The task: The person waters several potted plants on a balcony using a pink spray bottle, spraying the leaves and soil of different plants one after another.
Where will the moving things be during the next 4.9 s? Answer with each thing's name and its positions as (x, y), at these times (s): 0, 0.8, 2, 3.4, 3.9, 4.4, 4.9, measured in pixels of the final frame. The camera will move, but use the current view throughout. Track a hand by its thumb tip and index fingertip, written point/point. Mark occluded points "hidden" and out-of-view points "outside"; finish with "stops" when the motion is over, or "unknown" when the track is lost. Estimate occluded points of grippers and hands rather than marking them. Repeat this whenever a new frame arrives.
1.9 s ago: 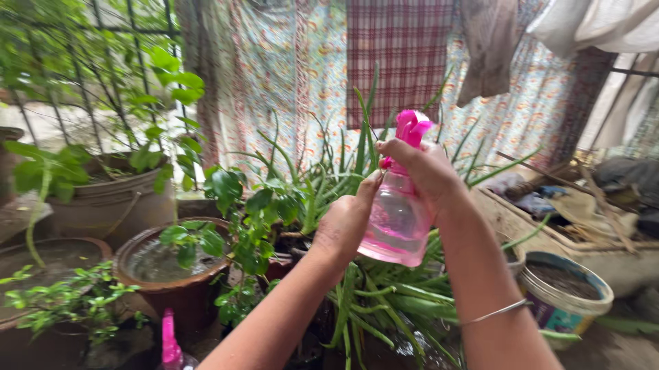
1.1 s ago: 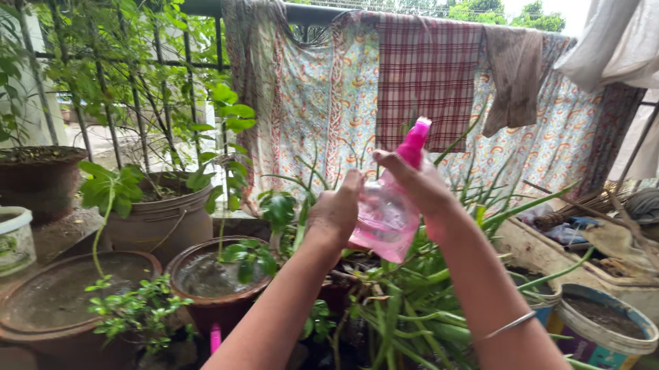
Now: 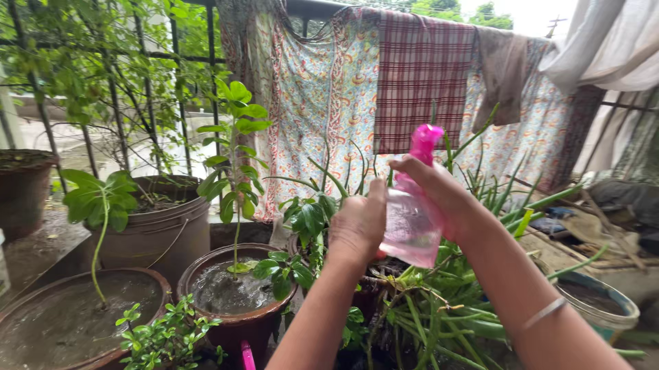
pink spray bottle: (415, 203) (372, 165) (448, 167) (541, 205) (556, 232) (568, 233) (587, 237)
left hand: (374, 181)/(379, 214) (346, 146)/(318, 169) (434, 145)/(403, 171) (544, 181)/(484, 203) (559, 210)/(500, 223) (577, 216)/(507, 224) (616, 237)/(538, 230)
right hand: (397, 163)/(399, 170) (353, 120)/(356, 133) (428, 121)/(429, 137) (513, 157)/(504, 176) (530, 187)/(523, 201) (546, 187)/(534, 194) (566, 203)/(535, 187)

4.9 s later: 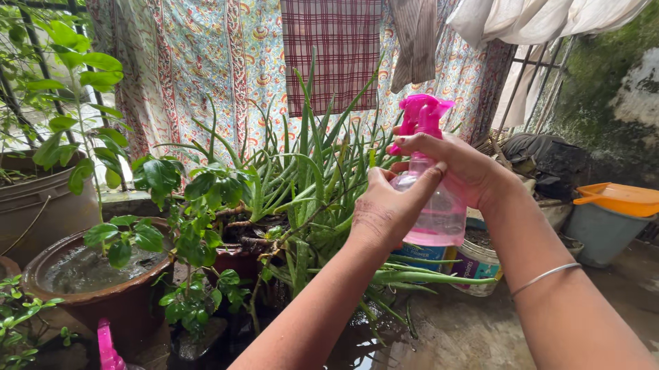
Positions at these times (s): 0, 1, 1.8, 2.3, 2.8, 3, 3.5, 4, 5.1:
pink spray bottle: (429, 177) (480, 225) (454, 263) (459, 258) (469, 246) (459, 233) (435, 218) (439, 189) (379, 174)
left hand: (441, 173)/(397, 175) (506, 231)/(442, 224) (477, 260)/(420, 260) (474, 256)/(425, 264) (483, 245)/(442, 248) (462, 229)/(437, 237) (425, 199)/(425, 222) (428, 172)/(428, 193) (361, 147)/(367, 173)
right hand: (406, 143)/(395, 131) (455, 191)/(442, 188) (428, 239)/(406, 230) (429, 231)/(413, 228) (444, 212)/(430, 208) (440, 197)/(426, 190) (412, 178)/(407, 178) (418, 144)/(418, 146) (364, 129)/(362, 142)

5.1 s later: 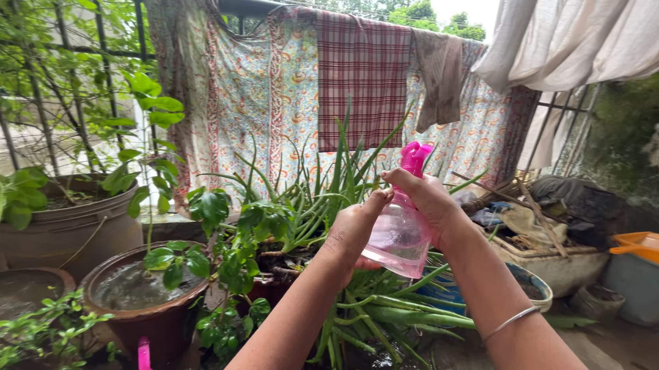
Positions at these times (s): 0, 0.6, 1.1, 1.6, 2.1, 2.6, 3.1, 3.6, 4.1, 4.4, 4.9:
pink spray bottle: (403, 218) (380, 222) (400, 224) (409, 210) (409, 178) (400, 178) (382, 172) (354, 165) (330, 159) (314, 153) (300, 153)
left hand: (387, 193)/(391, 216) (362, 197)/(366, 221) (380, 200)/(386, 223) (403, 188)/(389, 206) (408, 141)/(402, 172) (396, 149)/(382, 179) (372, 142)/(358, 169) (341, 139)/(335, 165) (312, 129)/(311, 158) (291, 122)/(298, 154) (275, 121)/(284, 153)
right hand: (390, 175)/(387, 186) (363, 179)/(364, 190) (385, 182)/(382, 188) (398, 163)/(396, 175) (403, 136)/(393, 153) (392, 141)/(388, 156) (374, 138)/(371, 151) (345, 134)/(344, 148) (318, 128)/(320, 142) (304, 122)/(306, 135) (286, 124)/(290, 134)

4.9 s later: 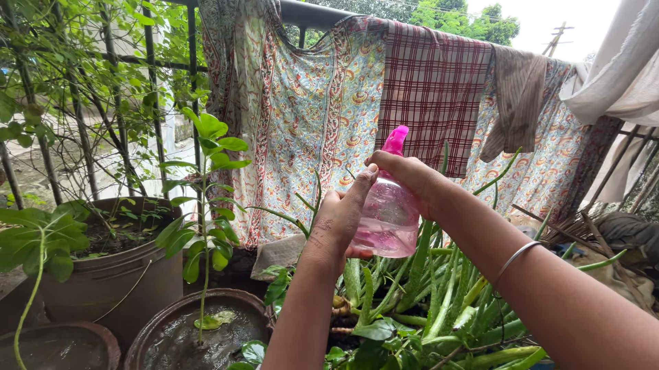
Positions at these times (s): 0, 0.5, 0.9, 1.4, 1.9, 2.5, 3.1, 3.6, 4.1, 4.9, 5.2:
pink spray bottle: (388, 201) (393, 201) (424, 205) (455, 202) (472, 185) (547, 214) (559, 233) (574, 248) (609, 258) (612, 299) (625, 316)
left hand: (372, 169)/(366, 199) (380, 171)/(364, 198) (410, 175)/(392, 203) (442, 175)/(409, 203) (466, 160)/(432, 186) (557, 194)/(496, 214) (563, 214)/(511, 234) (583, 231)/(525, 245) (631, 245)/(548, 253) (619, 285)/(552, 291) (630, 299)/(559, 298)
right hand: (370, 161)/(368, 170) (374, 161)/(374, 170) (402, 165)/(399, 175) (426, 164)/(425, 178) (443, 146)/(443, 157) (507, 174)/(505, 185) (521, 190)/(519, 198) (538, 205)/(535, 212) (571, 216)/(559, 223) (576, 254)/(567, 261) (588, 267)/(576, 277)

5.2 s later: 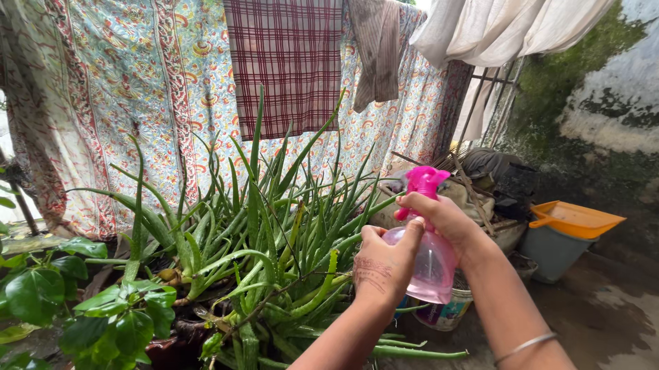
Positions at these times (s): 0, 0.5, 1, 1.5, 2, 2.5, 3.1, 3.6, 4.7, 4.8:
pink spray bottle: (427, 238) (431, 247) (436, 263) (442, 284) (435, 297) (441, 310) (431, 320) (399, 325) (402, 285) (396, 285)
left hand: (422, 223)/(383, 234) (442, 240)/(387, 243) (451, 258)/(394, 260) (464, 284)/(396, 279) (455, 299)/(392, 293) (445, 305)/(399, 303) (434, 313)/(385, 312) (399, 317)/(360, 322) (395, 274)/(378, 282) (388, 277)/(385, 292)
right hand: (403, 200)/(400, 211) (413, 214)/(403, 211) (412, 231)/(399, 234) (421, 253)/(406, 244) (414, 267)/(399, 255) (422, 277)/(408, 264) (408, 291)/(393, 275) (373, 302)/(365, 284) (387, 241)/(391, 217) (379, 238)/(384, 211)

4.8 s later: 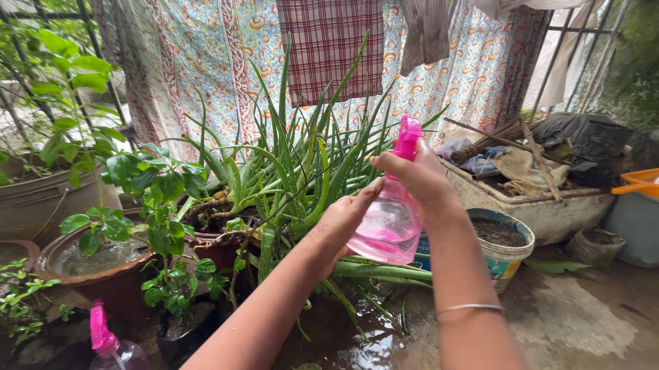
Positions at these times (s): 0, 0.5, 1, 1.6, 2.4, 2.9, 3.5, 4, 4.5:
pink spray bottle: (392, 202) (336, 202) (320, 185) (255, 197) (251, 208) (281, 219) (226, 225) (171, 244) (146, 255)
left hand: (376, 184)/(385, 212) (319, 177)/(331, 199) (293, 164)/(313, 184) (200, 188)/(247, 204) (200, 197)/(252, 218) (245, 209)/(279, 239) (176, 213)/(232, 239) (126, 232)/(177, 224) (101, 239)/(150, 242)
right hand: (377, 159)/(391, 143) (325, 158)/(338, 151) (303, 140)/(315, 138) (226, 153)/(250, 142) (226, 163)/(248, 150) (254, 179)/(269, 164) (198, 182)/(221, 159) (125, 205)/(154, 183) (101, 221)/(132, 190)

